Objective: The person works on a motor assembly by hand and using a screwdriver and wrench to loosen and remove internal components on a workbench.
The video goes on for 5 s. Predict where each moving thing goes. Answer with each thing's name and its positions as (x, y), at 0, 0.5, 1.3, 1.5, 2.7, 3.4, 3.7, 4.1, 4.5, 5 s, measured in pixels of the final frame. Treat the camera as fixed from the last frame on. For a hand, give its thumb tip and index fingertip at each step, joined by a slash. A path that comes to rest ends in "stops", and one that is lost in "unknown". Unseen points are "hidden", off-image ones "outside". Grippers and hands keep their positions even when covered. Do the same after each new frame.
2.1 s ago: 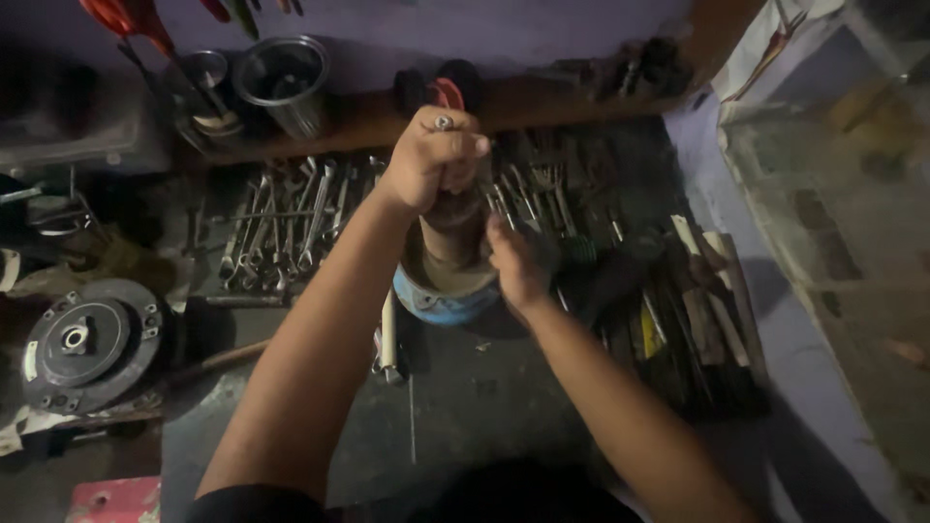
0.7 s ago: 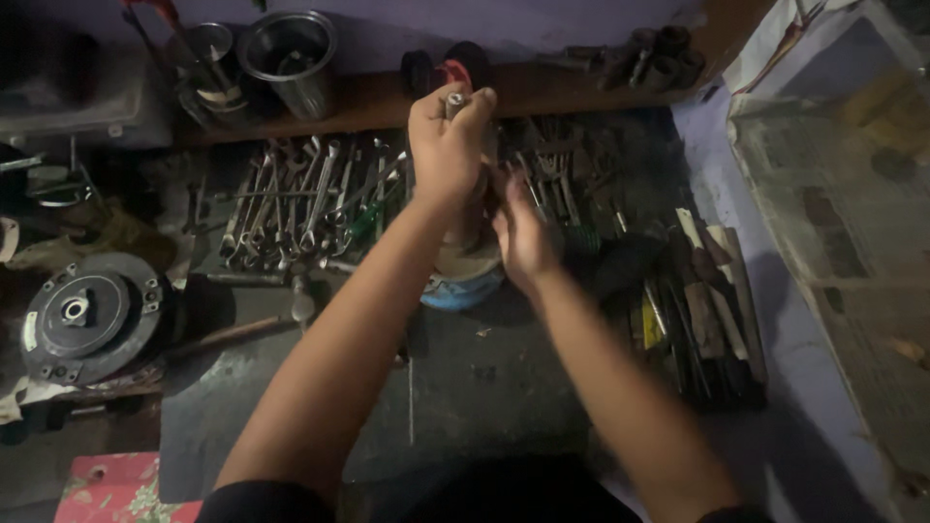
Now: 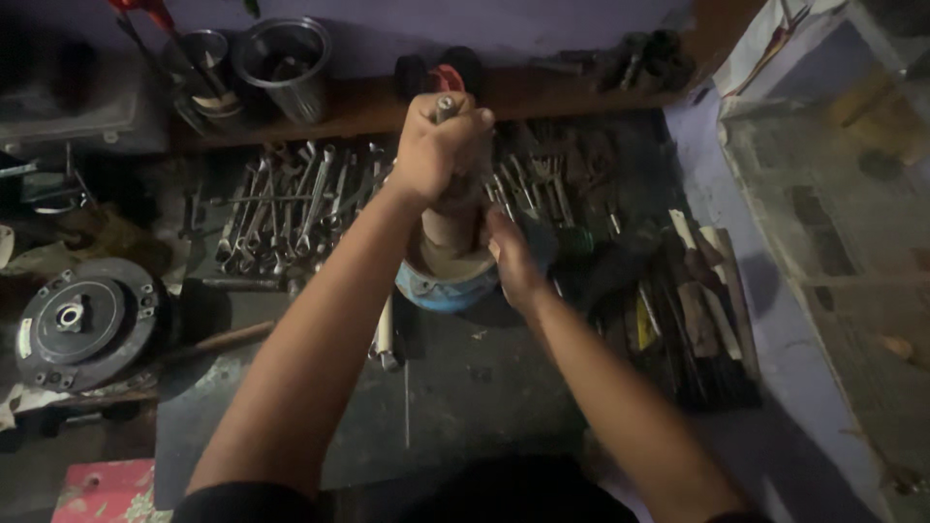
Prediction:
brown piece of sandpaper: hidden hidden hidden hidden (481, 222) (478, 209) (488, 188) hidden hidden hidden
left hand: (483, 114)/(450, 144) (482, 115)/(450, 143) (483, 111)/(451, 136) (481, 108)/(449, 134) (474, 95)/(457, 134) (474, 102)/(455, 140) stops
right hand: (498, 210)/(474, 210) (489, 244)/(489, 196) (457, 246)/(469, 197) (467, 255)/(478, 187) (490, 239)/(478, 220) (452, 230)/(468, 205) (454, 228)/(471, 190) (429, 241)/(438, 163) (428, 233)/(467, 131) (430, 239)/(463, 120)

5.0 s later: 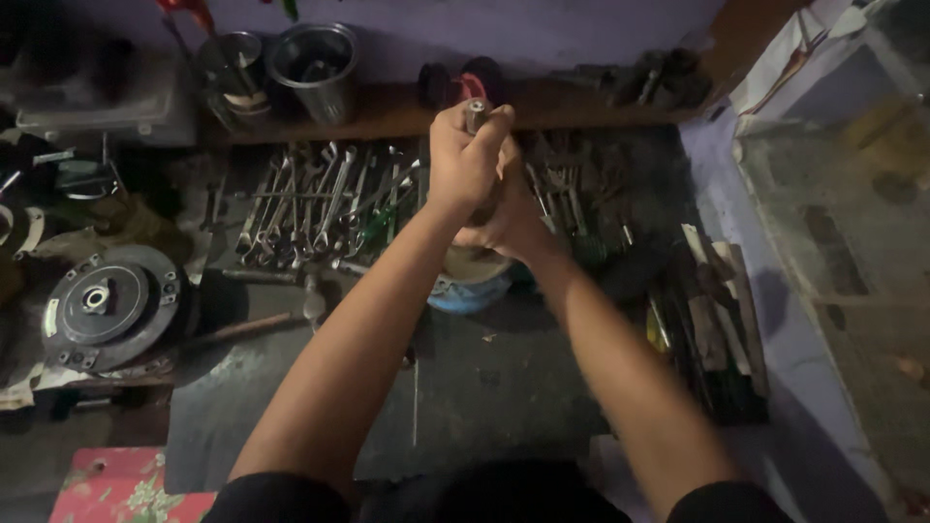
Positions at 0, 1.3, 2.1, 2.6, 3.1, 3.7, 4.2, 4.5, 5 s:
brown piece of sandpaper: hidden (507, 204) (506, 202) (507, 205) (526, 223) (500, 226) (520, 224) (511, 236) hidden
left hand: (504, 111)/(491, 144) (510, 114)/(489, 148) (508, 106)/(493, 142) (509, 105)/(494, 144) (505, 106)/(487, 143) (516, 127)/(489, 151) (515, 171)/(499, 135) (510, 184)/(512, 185) (508, 173)/(488, 166)
right hand: (453, 241)/(490, 128) (466, 232)/(509, 201) (466, 222)/(504, 197) (467, 221)/(506, 196) (493, 231)/(510, 226) (485, 245)/(500, 206) (498, 226)/(513, 207) (485, 240)/(507, 217) (508, 218)/(507, 183)

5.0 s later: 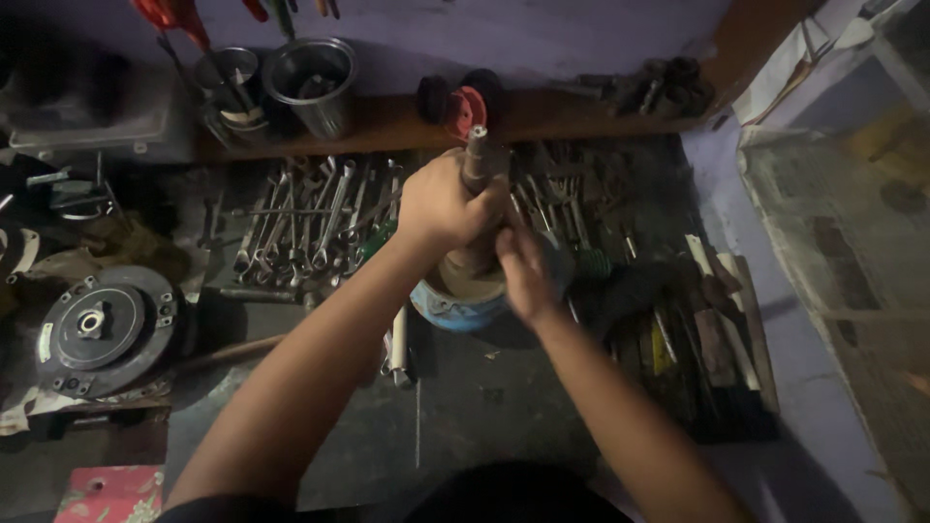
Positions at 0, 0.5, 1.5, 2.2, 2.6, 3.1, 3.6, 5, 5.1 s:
left hand: (501, 185)/(482, 178) (498, 189)/(480, 177) (496, 194)/(481, 184) (497, 187)/(486, 179) (504, 191)/(485, 179) (502, 189)/(485, 176) (500, 190)/(487, 180) (488, 203)/(492, 189) (493, 203)/(506, 196)
right hand: (503, 230)/(502, 193) (485, 228)/(493, 179) (459, 263)/(476, 199) (465, 291)/(503, 210) (464, 304)/(506, 212) (457, 311)/(507, 222) (474, 304)/(509, 211) (495, 255)/(506, 193) (506, 246)/(505, 206)

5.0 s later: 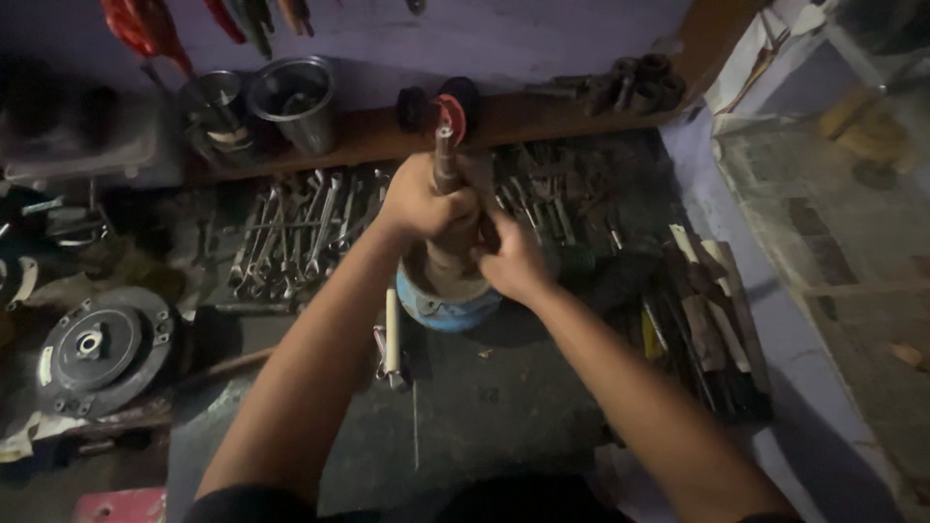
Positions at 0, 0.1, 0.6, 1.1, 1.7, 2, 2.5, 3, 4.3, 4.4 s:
brown piece of sandpaper: (487, 232) (498, 228) (514, 222) (514, 227) (490, 238) (492, 238) (485, 232) stops
left hand: (467, 201)/(470, 189) (472, 202)/(484, 194) (467, 176)/(457, 175) (472, 176)/(460, 176) (467, 177)/(456, 179) (463, 177)/(458, 175) (463, 176)/(458, 180) (465, 182)/(457, 178) stops
right hand: (479, 253)/(486, 192) (489, 244)/(486, 205) (501, 225)/(518, 202) (509, 223)/(518, 205) (490, 243)/(483, 213) (488, 238)/(484, 210) (487, 243)/(487, 214) (484, 246)/(485, 208) (468, 264)/(479, 190) (457, 263)/(464, 200)

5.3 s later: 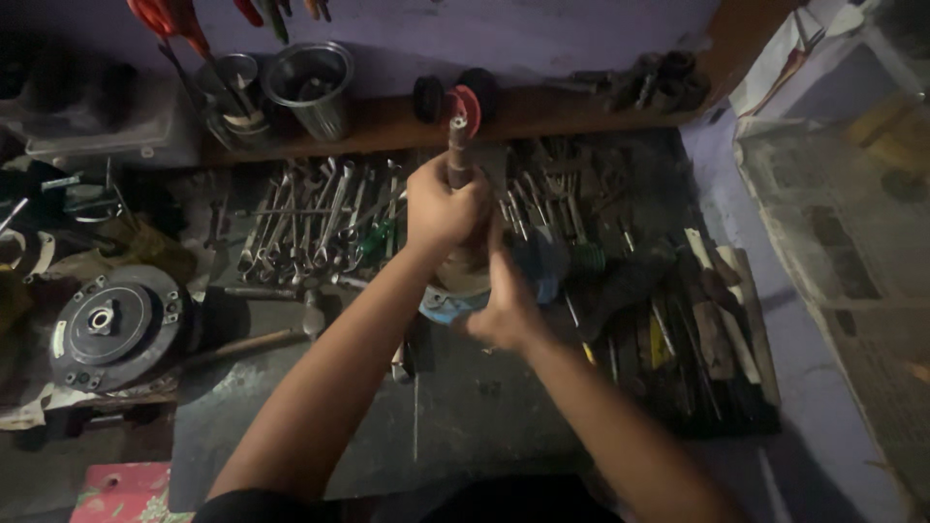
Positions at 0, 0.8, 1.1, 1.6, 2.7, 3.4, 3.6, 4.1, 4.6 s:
left hand: (475, 176)/(471, 176) (487, 187)/(480, 173) (481, 189)/(475, 179) (485, 179)/(464, 173) (477, 197)/(478, 165) (504, 205)/(483, 194) (504, 198)/(480, 187) (495, 200)/(479, 192) (495, 190)/(468, 197)
right hand: (452, 318)/(498, 216) (461, 284)/(488, 201) (463, 279)/(483, 193) (465, 245)/(482, 210) (476, 286)/(492, 211) (478, 285)/(484, 216) (466, 289)/(494, 213) (480, 274)/(485, 224) (494, 251)/(497, 252)

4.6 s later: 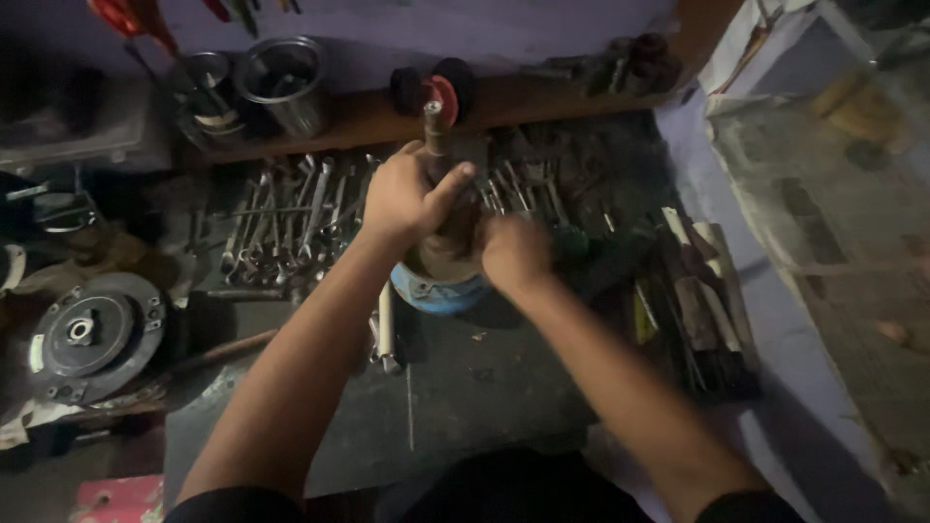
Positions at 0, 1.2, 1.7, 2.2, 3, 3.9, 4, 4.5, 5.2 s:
left hand: (470, 171)/(444, 181) (471, 170)/(447, 161) (471, 171)/(441, 173) (469, 173)/(443, 171) (465, 169)/(441, 167) (469, 172)/(446, 165) (469, 172)/(446, 161) (467, 173)/(444, 165) (463, 171)/(441, 167)
right hand: (474, 234)/(477, 235) (472, 218)/(473, 219) (469, 220)/(477, 223) (474, 224)/(478, 211) (475, 231)/(475, 187) (491, 175)/(462, 148) (484, 182)/(464, 148) (484, 182)/(463, 150) (497, 185)/(457, 174)

